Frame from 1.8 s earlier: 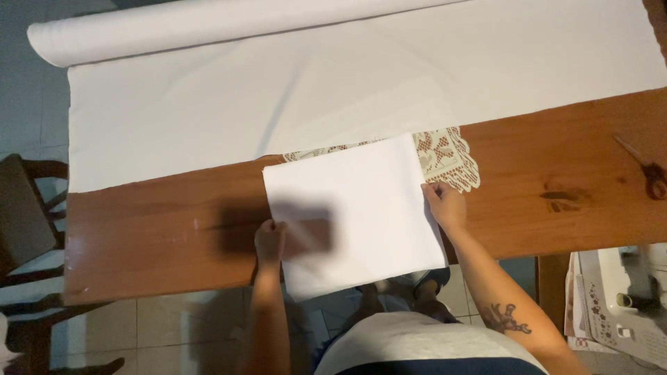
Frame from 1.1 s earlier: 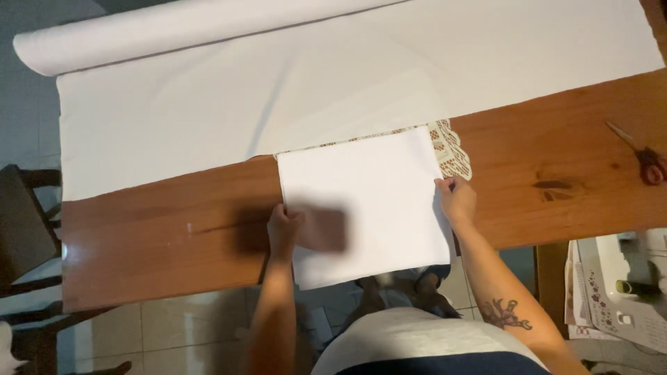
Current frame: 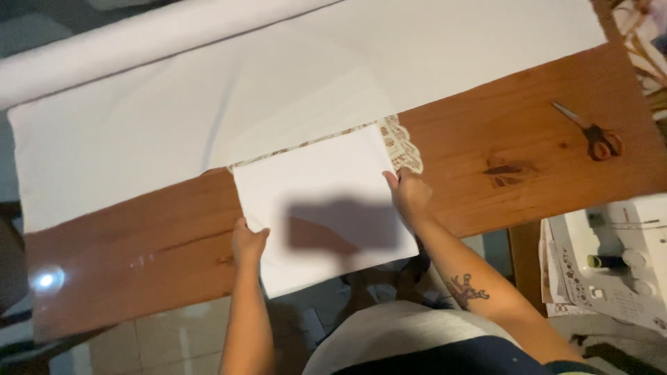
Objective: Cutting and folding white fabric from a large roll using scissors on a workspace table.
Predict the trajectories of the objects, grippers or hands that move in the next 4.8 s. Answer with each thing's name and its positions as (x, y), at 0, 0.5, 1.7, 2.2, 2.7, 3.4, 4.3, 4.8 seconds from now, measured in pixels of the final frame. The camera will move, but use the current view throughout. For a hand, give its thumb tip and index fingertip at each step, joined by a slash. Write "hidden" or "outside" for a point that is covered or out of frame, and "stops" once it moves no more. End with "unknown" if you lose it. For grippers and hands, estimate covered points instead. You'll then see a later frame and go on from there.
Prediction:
red and black scissors: (589, 132) (589, 132) (501, 281) (479, 246) (470, 249) (471, 257) (481, 245) (476, 243)
folded white fabric stack: (324, 209) (352, 204) (401, 190) (408, 186) (411, 188) (422, 195) stops
left hand: (269, 230)/(249, 222) (301, 222)/(271, 206) (460, 189)/(452, 165) (465, 191)/(455, 166) (467, 198)/(460, 173) (478, 211)/(472, 185) (474, 183)/(466, 157) (474, 191)/(468, 164)
right hand: (386, 172)/(400, 182) (511, 143)/(520, 147) (503, 294)/(496, 306) (498, 255)/(468, 273) (490, 258)/(456, 273) (481, 264)/(466, 281) (489, 251)/(460, 265) (488, 250)/(469, 269)

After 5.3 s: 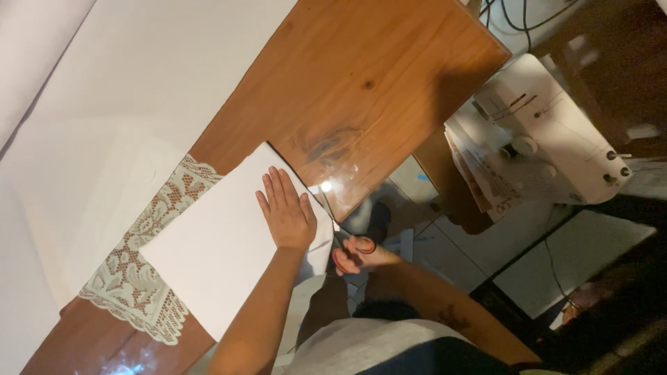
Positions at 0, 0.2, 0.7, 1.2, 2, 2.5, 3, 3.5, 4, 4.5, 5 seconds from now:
red and black scissors: (340, 233) (344, 236) (339, 229) (341, 226) (338, 222) (345, 226) (345, 224) (344, 220) (352, 192) (279, 138) (182, 104)
folded white fabric stack: (238, 242) (242, 243) (246, 244) (249, 245) (249, 246) (253, 253) (254, 256) (255, 256) (243, 259) (210, 249) (230, 240)
left hand: (304, 196)/(283, 172) (311, 200)/(290, 176) (322, 208)/(300, 183) (335, 218)/(308, 188) (307, 191)/(291, 165) (321, 205)/(306, 177) (327, 211)/(313, 184) (330, 217)/(319, 189) (313, 209)/(299, 182) (231, 161)/(204, 140) (183, 289)/(160, 300)
right hand: (350, 234)/(342, 258) (354, 241)/(347, 262) (353, 236)/(344, 259) (355, 231)/(339, 258) (352, 225)/(339, 250) (357, 233)/(349, 253) (355, 231)/(352, 252) (355, 225)/(349, 246) (346, 217)/(356, 225) (299, 151)/(300, 132) (199, 108)/(199, 97)

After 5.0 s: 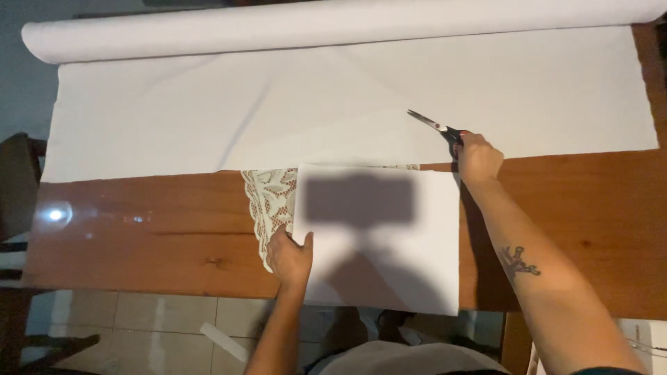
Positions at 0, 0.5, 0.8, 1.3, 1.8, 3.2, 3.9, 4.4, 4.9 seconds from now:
folded white fabric stack: (377, 237) (375, 235) (378, 238) (378, 238) (374, 238) hidden hidden (425, 267) outside
single white fabric rectangle: hidden hidden hidden hidden hidden outside (564, 201) outside outside
left hand: (311, 236)/(285, 226) (304, 232)/(296, 220) (321, 232)/(317, 230) stops
right hand: (456, 144)/(465, 139) (301, 224)/(311, 221) (317, 223)/(325, 226) (331, 222)/(327, 221) (325, 223)/(327, 224) outside (622, 251)/(623, 264) (568, 273)/(619, 254) outside

